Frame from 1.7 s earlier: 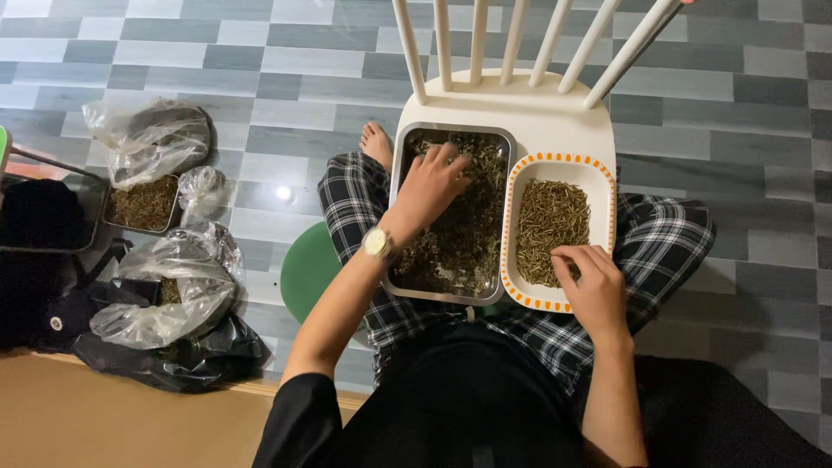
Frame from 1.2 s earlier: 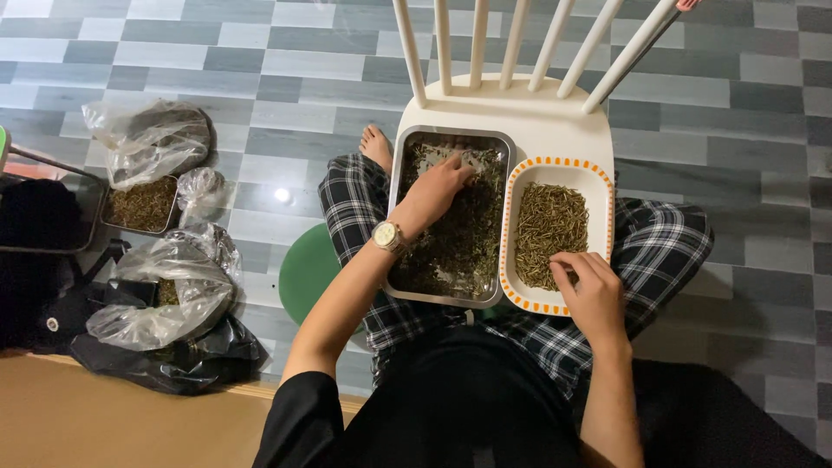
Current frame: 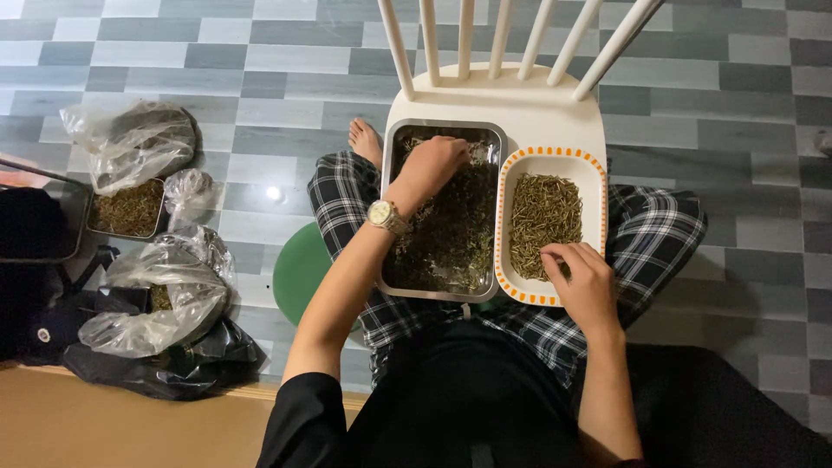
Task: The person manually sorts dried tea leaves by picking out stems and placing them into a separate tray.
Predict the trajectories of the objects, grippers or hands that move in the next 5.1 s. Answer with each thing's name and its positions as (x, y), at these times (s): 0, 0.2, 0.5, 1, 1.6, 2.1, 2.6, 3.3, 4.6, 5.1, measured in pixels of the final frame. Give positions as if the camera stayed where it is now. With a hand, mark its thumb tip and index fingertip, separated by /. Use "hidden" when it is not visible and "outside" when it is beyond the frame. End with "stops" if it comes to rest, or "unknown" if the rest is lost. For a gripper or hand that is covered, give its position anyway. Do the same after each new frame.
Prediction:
left hand: (468, 158)/(458, 156) (472, 158)/(460, 156) (474, 158)/(474, 154) (460, 163)/(467, 154) (450, 228)/(449, 222) (458, 267)/(459, 257) (454, 275)/(461, 255) (451, 250)/(461, 209) (450, 162)/(460, 147) (451, 174)/(450, 165)
right hand: (544, 258)/(547, 251) (542, 258)/(546, 250) (542, 258)/(545, 251) (544, 260)/(547, 253) (521, 261)/(523, 254) (463, 268)/(472, 258) (466, 266)/(472, 257) (553, 248)/(559, 245) stops

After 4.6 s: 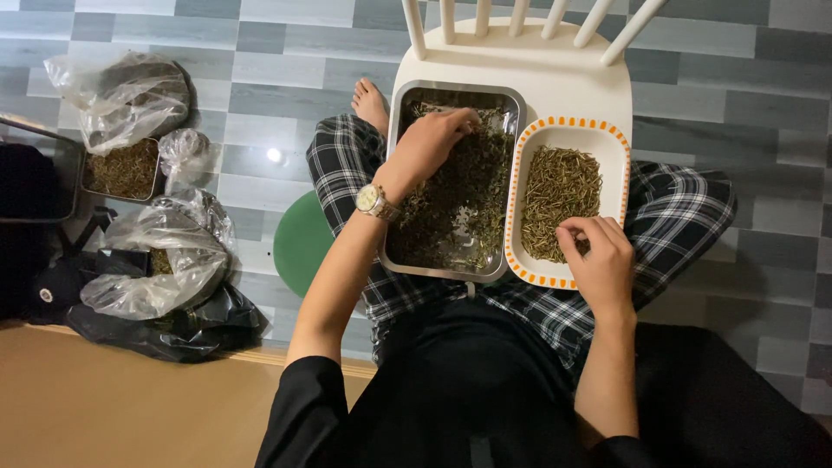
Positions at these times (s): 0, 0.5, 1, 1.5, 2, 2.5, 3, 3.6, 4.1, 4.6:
left hand: (461, 136)/(472, 120) (460, 149)/(460, 139) (472, 149)/(469, 144) (485, 236)/(475, 230) (464, 176)/(457, 169) (467, 158)/(470, 146) (461, 155)/(461, 148) (478, 164)/(480, 152) (477, 159)/(481, 150) (471, 168)/(475, 157)
right hand: (560, 229)/(566, 227) (559, 232)/(565, 228) (556, 235)/(563, 231) (498, 236)/(505, 226) (539, 227)/(542, 223) (524, 231)/(525, 226) (501, 239)/(506, 226) (518, 233)/(524, 223) (675, 62)/(693, 51) outside

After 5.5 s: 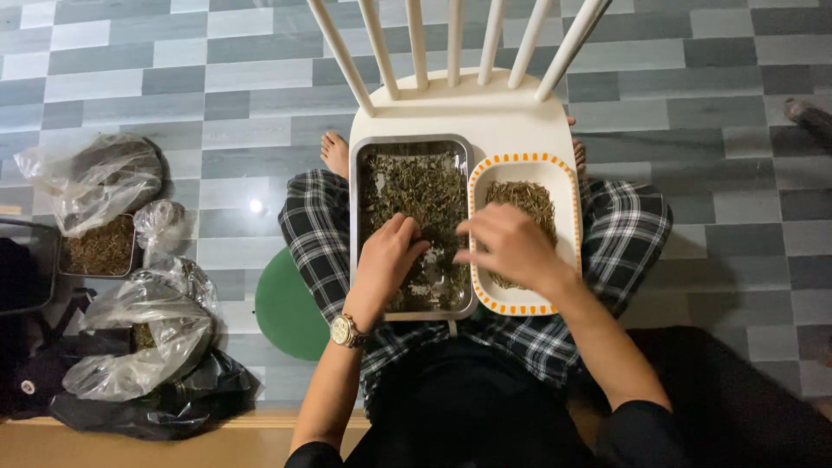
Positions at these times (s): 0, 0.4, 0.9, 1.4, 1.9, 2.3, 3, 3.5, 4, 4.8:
left hand: (425, 248)/(413, 235) (419, 279)/(402, 249) (417, 252)/(411, 235) (408, 252)/(407, 241) (416, 267)/(411, 253) (408, 226)/(403, 218) (408, 240)/(404, 239) (418, 259)/(412, 254) (434, 260)/(427, 257) (466, 266)/(459, 266)
right hand: (458, 254)/(464, 228) (442, 294)/(434, 234) (436, 252)/(430, 231) (427, 223)/(437, 216) (417, 204)/(425, 195) (418, 205)/(424, 195) (427, 255)/(434, 250) (431, 264)/(435, 259) (442, 257)/(445, 252) (480, 271)/(487, 258)

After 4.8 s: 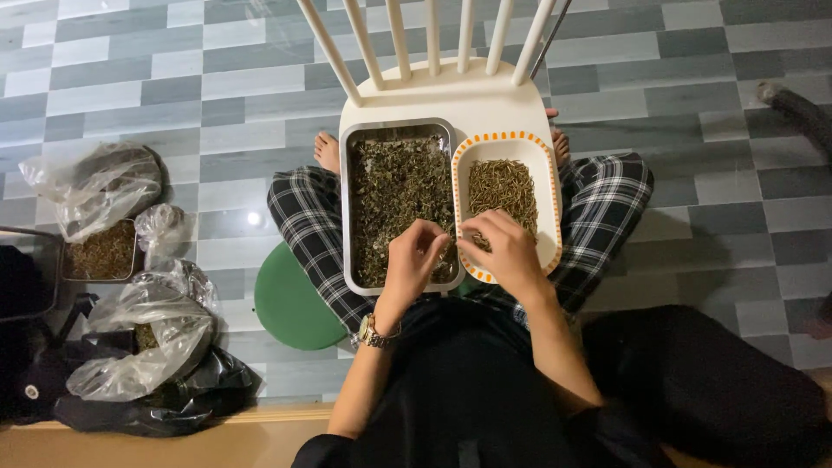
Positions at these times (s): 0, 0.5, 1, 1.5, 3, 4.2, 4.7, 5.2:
left hand: (446, 237)/(440, 238) (440, 243)/(432, 233) (428, 250)/(425, 224) (414, 241)/(414, 228) (401, 246)/(402, 241) (424, 236)/(402, 195) (409, 244)/(405, 225) (399, 233)/(401, 222)
right hand: (462, 243)/(468, 231) (468, 240)/(471, 234) (491, 229)/(502, 233) (434, 268)/(437, 238) (419, 248)/(416, 236) (417, 195)/(413, 179) (417, 180)/(417, 171) (414, 187)/(415, 175)

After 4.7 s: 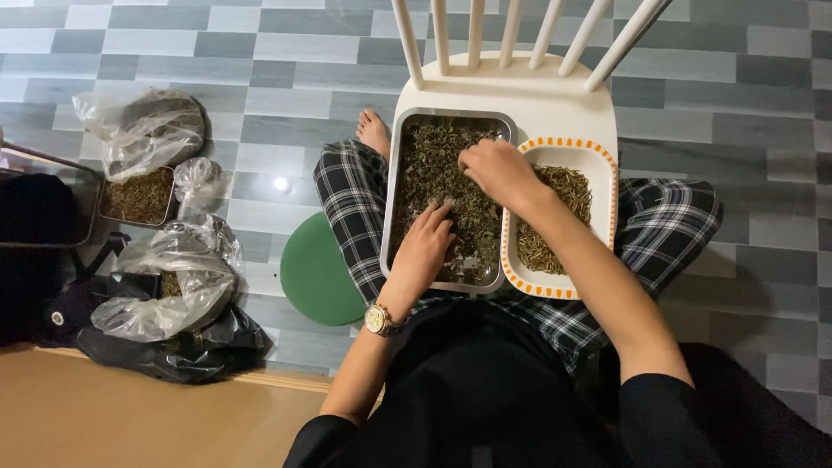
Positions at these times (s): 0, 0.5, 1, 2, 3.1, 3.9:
left hand: (450, 240)/(448, 220) (442, 228)/(446, 217) (439, 197)/(426, 187) (449, 203)/(446, 198) (446, 215)/(442, 209) (449, 239)/(439, 217)
right hand: (466, 176)/(468, 166) (463, 182)/(468, 171) (461, 184)/(463, 176) (460, 205)/(461, 196) (470, 189)/(458, 174) (465, 232)/(462, 205)

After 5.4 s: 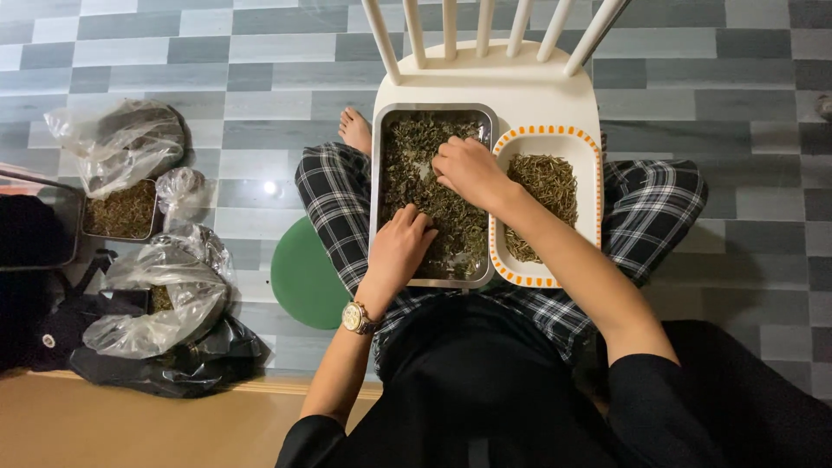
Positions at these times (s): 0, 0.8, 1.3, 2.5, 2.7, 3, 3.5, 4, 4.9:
pile of dried tea leaves: (434, 194) (436, 192) (433, 187) (433, 187) (433, 187) (441, 196) (445, 203) stops
left hand: (433, 234)/(425, 228) (440, 220)/(433, 199) (448, 216)/(445, 199) (441, 244)/(436, 234) (448, 245)/(442, 237) (452, 196)/(449, 191) (444, 152)/(444, 146) (438, 160)/(442, 152) (431, 184)/(443, 170)
right hand: (440, 182)/(442, 172) (445, 200)/(450, 196) (453, 205)/(450, 205) (449, 239)/(454, 232) (452, 243)/(457, 236) (498, 224)/(502, 223) (550, 221)/(555, 225) (547, 224)/(552, 227) (529, 233)/(535, 231)

